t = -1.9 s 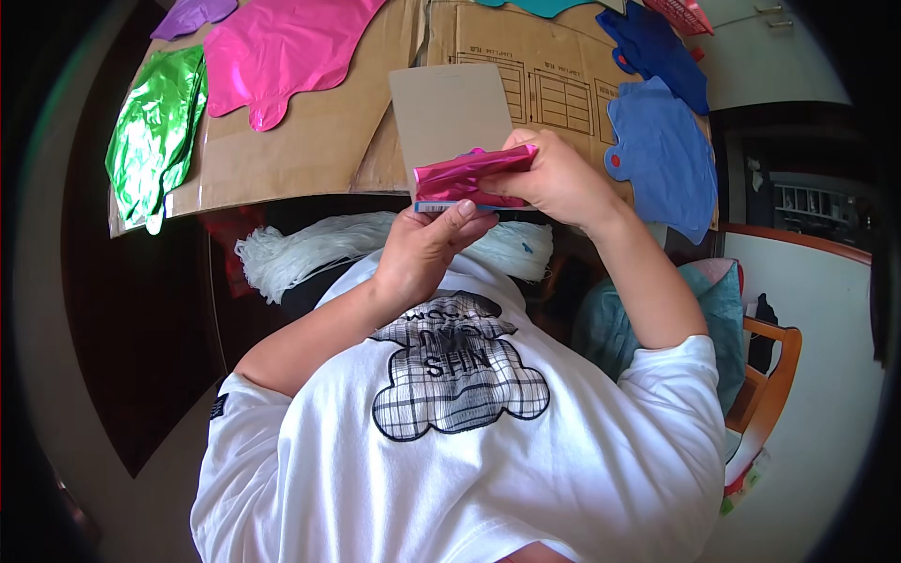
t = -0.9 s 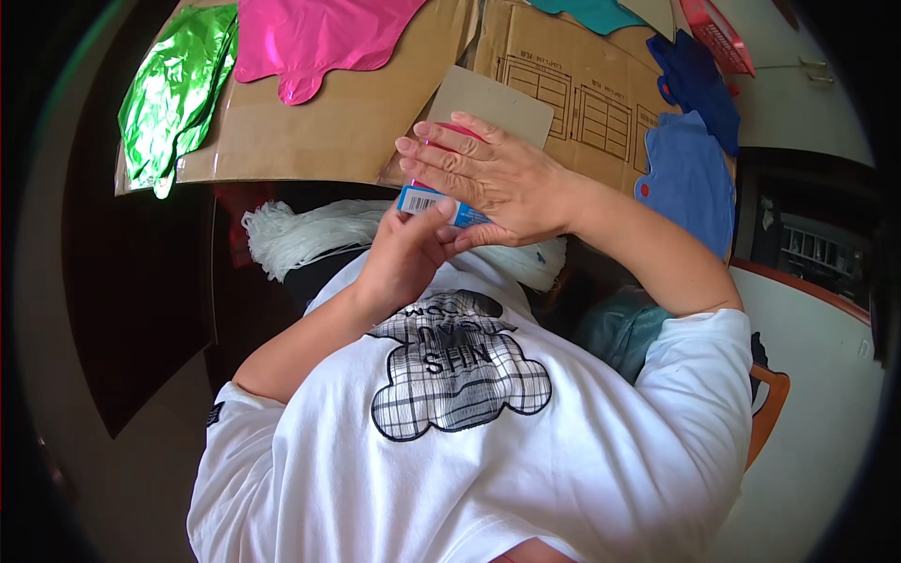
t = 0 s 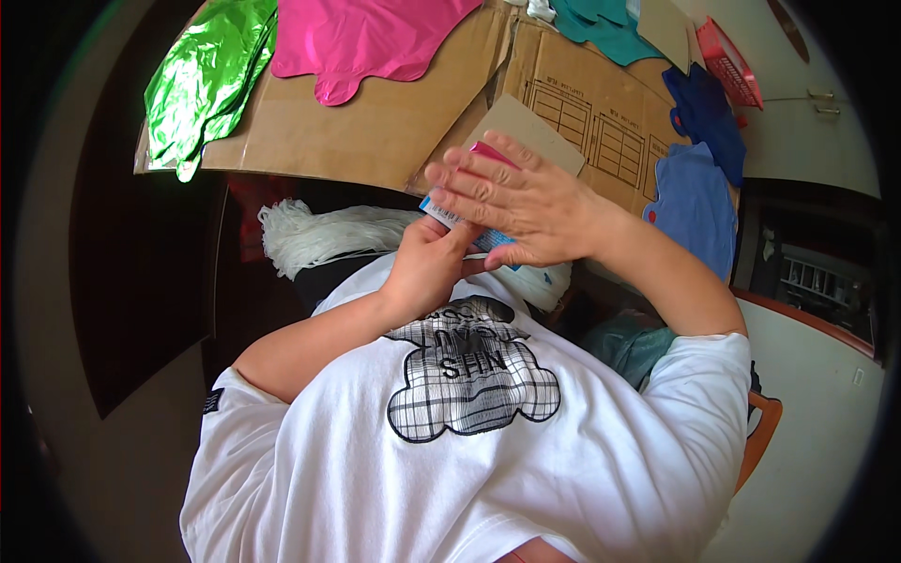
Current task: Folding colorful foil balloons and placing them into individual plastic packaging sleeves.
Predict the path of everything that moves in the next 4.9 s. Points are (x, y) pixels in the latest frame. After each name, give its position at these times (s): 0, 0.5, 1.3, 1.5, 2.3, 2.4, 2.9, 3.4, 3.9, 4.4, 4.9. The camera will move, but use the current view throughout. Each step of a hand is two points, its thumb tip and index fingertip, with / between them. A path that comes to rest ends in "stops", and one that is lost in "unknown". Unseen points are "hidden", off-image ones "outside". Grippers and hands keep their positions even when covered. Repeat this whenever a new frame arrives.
folded pink foil balloon: (487, 158) (484, 161) (495, 198) (501, 205) (498, 214) (497, 213) (473, 213) (495, 213) (508, 160) stops
backing card with blue barcode flap: (524, 141) (522, 145) (515, 168) (520, 179) (517, 157) (515, 153) (535, 161) (527, 183) (543, 129) stops
small white ribbon coil: hidden outside outside (548, 145) hidden hidden hidden hidden hidden hidden hidden
left hand: (475, 211)/(489, 210) (478, 220)/(488, 220) (476, 222)/(491, 222) (481, 230)/(497, 228) (478, 235)/(492, 231) (477, 235)/(491, 229) (468, 229)/(483, 226) (470, 228)/(479, 228) (479, 169)/(494, 168) stops
right hand: (486, 266)/(437, 196) (484, 265)/(438, 188) outside (565, 141)/(556, 134) (504, 214)/(507, 208) (507, 207)/(514, 197) (475, 246)/(457, 172) (611, 36)/(605, 27) (669, 20)/(676, 12) (646, 7)/(640, 8) (673, 3)/(675, 6)

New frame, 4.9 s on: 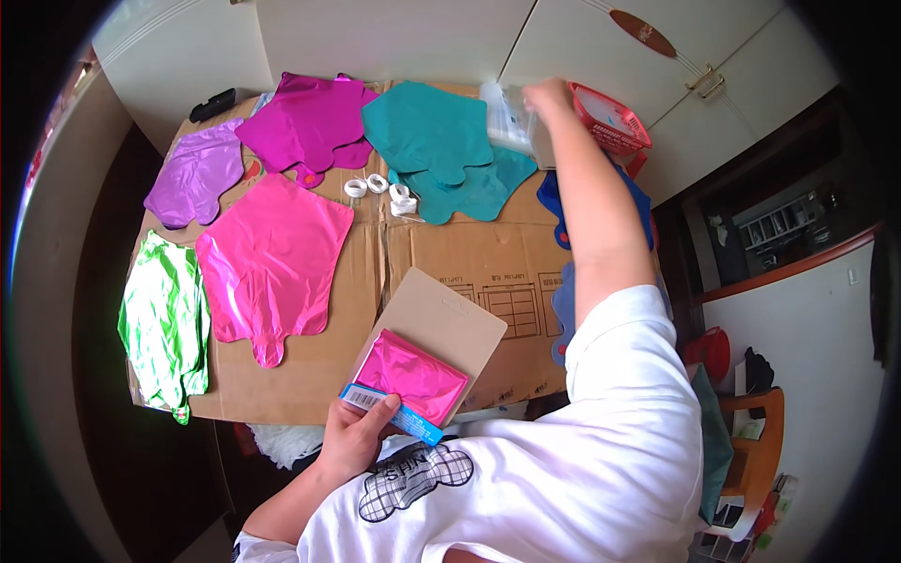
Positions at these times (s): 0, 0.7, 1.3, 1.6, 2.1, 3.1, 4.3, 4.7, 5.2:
folded pink foil balloon: (411, 377) (356, 430) (377, 435) (416, 424) (514, 422) (476, 423) (446, 416) (439, 442) (436, 434)
backing card with blue barcode flap: (431, 338) (368, 390) (388, 399) (425, 390) (523, 391) (471, 394) (446, 385) (439, 410) (435, 403)
clear plastic sleeve: hidden (542, 323) (469, 328) (448, 371) (448, 371) (449, 345) (446, 359) (438, 376) (432, 390)
stack of brown cards: (541, 138) (555, 226) (555, 226) (555, 226) hidden hidden hidden hidden hidden
left hand: (392, 394)/(402, 386) (342, 451)/(353, 449) (369, 453)/(373, 463) (404, 442)/(413, 442) (461, 454)/(454, 423) (411, 370)/(419, 361) (400, 386)/(405, 380) (396, 421)/(410, 412) (391, 423)/(395, 415)
right hand: (527, 94)/(530, 95) (592, 313)/(592, 316) (493, 324)/(522, 292) (473, 450)/(462, 435) (525, 433)/(515, 421) (499, 432)/(488, 429) (459, 429)/(451, 407) (451, 453)/(456, 412) (448, 444)/(444, 426)

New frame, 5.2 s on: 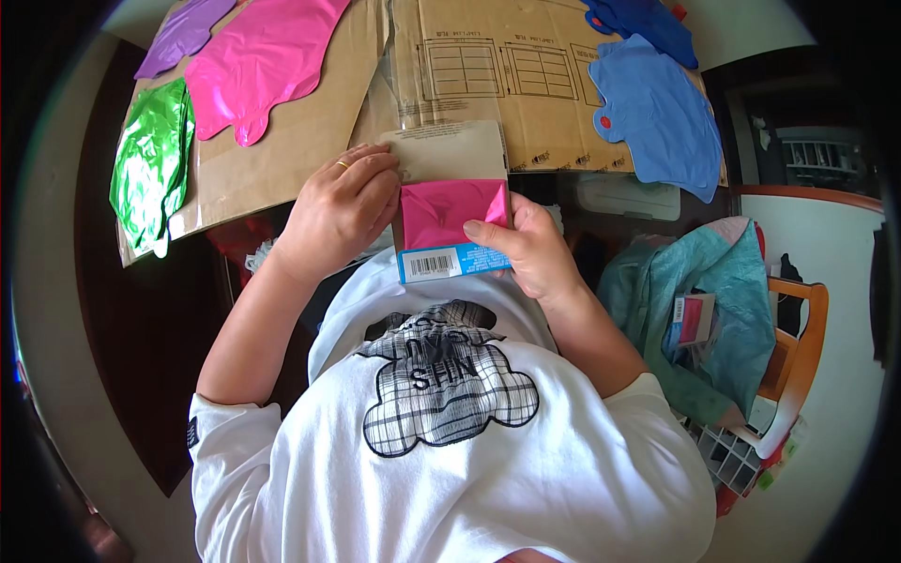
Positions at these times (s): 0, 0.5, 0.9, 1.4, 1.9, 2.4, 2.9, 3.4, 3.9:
folded pink foil balloon: (453, 213) (442, 201) (419, 202) (420, 203) (420, 190) (421, 186) (432, 169) stops
backing card with blue barcode flap: (452, 170) (439, 160) (418, 162) (429, 160) (428, 147) (432, 146) (441, 141) (432, 135) (429, 132)
clear plastic sleeve: (442, 108) (431, 113) (411, 125) (429, 133) (427, 131) (424, 141) (429, 145) (417, 144) (416, 146)
left hand: (394, 192)/(398, 174) (369, 193)/(375, 182) (400, 235)/(410, 206) (395, 218)/(399, 203) (398, 213)/(400, 203) (405, 206)/(411, 194) (364, 209)/(406, 191) (356, 207)/(406, 183) (411, 198)/(428, 185)
right hand: (469, 223)/(465, 205) (456, 207)/(453, 196) (431, 214)/(431, 204) (483, 173)/(472, 194) (463, 191)/(462, 204) (475, 208)/(501, 179) (459, 237)/(436, 200) (450, 222)/(438, 188) (449, 219)/(438, 189)

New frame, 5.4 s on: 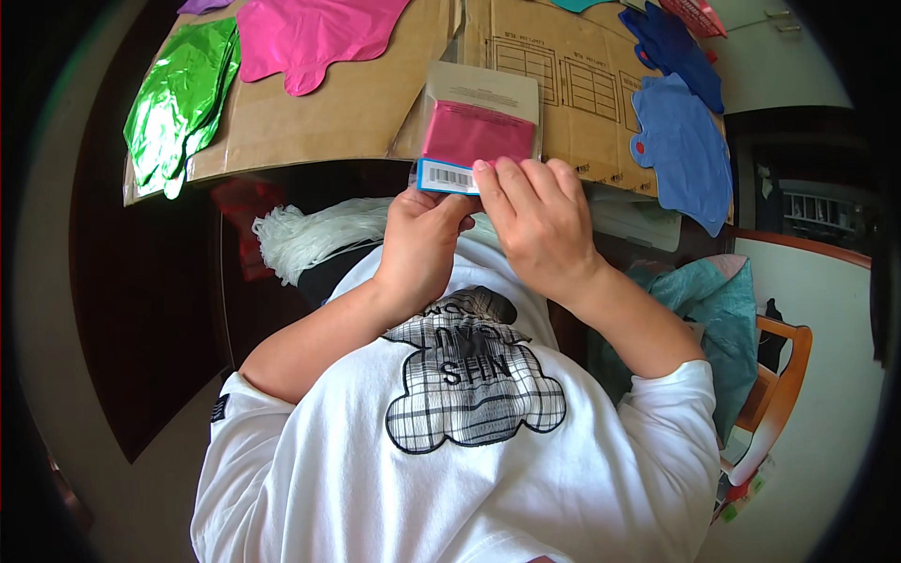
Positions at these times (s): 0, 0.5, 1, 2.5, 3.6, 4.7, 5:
folded pink foil balloon: (480, 138) (480, 143) (486, 138) (500, 140) (495, 150) (484, 157) (485, 155)
backing card with blue barcode flap: (481, 104) (481, 105) (491, 103) (508, 106) (496, 113) stops
clear plastic sleeve: (481, 121) (480, 124) (488, 123) (503, 125) (495, 136) (485, 144) (487, 141)
left hand: (472, 193)/(484, 187) (435, 181)/(459, 179) (434, 163)/(468, 175) (470, 170)/(500, 143) (448, 189)/(421, 157) (402, 180)/(423, 163) (431, 196)/(426, 169)
right hand: (499, 206)/(492, 166) (496, 213)/(479, 174) (535, 188)/(561, 170) (529, 187)/(523, 185) (543, 192)/(531, 193) (501, 216)/(509, 205) (509, 210)/(513, 200)

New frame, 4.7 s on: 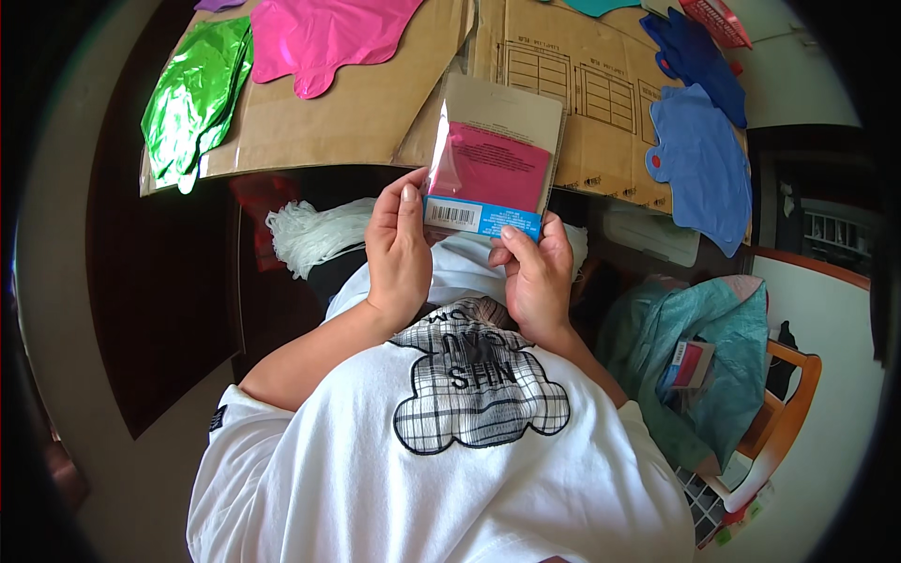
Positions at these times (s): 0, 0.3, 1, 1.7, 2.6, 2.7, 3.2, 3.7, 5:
folded pink foil balloon: (491, 166) (493, 163) (502, 160) (502, 200) (503, 166) (499, 166) (504, 168) stops
backing card with blue barcode flap: (497, 127) (499, 124) (504, 117) (490, 159) (492, 130) (489, 129) (491, 129) (494, 123) (499, 124)
clear plastic sleeve: (493, 152) (496, 149) (503, 144) (495, 174) (496, 149) (493, 149) (495, 149) stops
left hand: (406, 186)/(429, 169) (435, 203)/(433, 175) (454, 215)/(459, 205) (469, 91)/(469, 113) (470, 96)/(462, 90) (465, 102)/(454, 92) (454, 72)/(459, 86) (450, 59)/(451, 71) (461, 65)/(463, 78)
right hand: (506, 226)/(515, 215) (514, 221)/(520, 211) (536, 219)/(528, 207) (547, 243)/(544, 225) (549, 204)/(544, 194) (543, 206)/(540, 198) (548, 210)/(545, 202) stops

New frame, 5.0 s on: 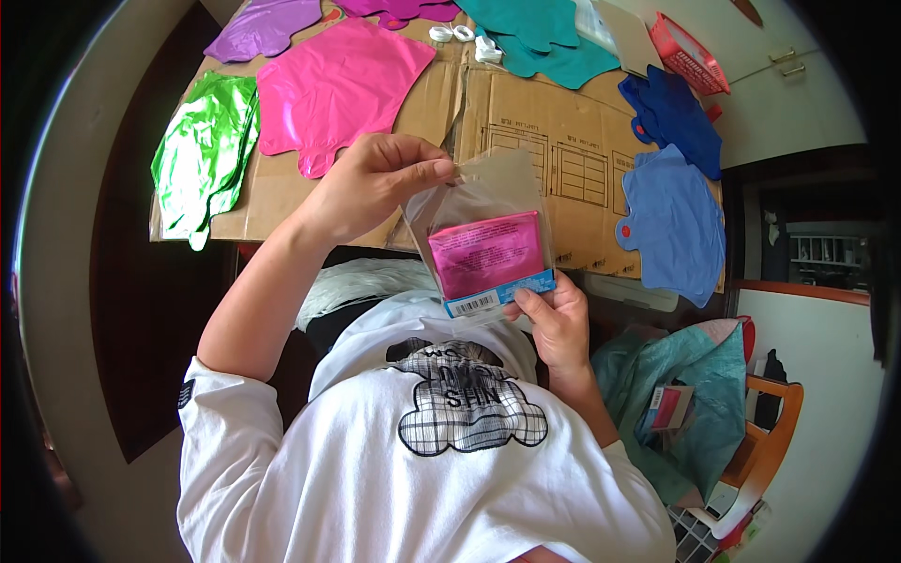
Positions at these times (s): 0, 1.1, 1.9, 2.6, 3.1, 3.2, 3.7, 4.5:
folded pink foil balloon: (487, 253) (484, 225) (499, 180) (506, 177) stops
backing card with blue barcode flap: (480, 214) (491, 192) (498, 149) stops
clear plastic sleeve: (481, 235) (486, 217) (500, 174) stops
bunch of wrapped straws: hidden hidden hidden (704, 55) (678, 37) (698, 43) (618, 57) (601, 88)
left hand: (447, 163)/(449, 171) (446, 280)/(455, 267) (491, 241)/(521, 186) (506, 242)/(530, 190) (487, 254)/(516, 201) (490, 253)/(519, 200) (500, 244)/(526, 186) (498, 227)/(505, 206)
right hand: (521, 291)/(519, 277) (514, 282)/(497, 283) (600, 174)/(609, 187) (715, 63)/(715, 60) (679, 37)/(680, 33) (688, 21)/(692, 20) (604, 53)/(613, 56) (609, 144)/(614, 146)

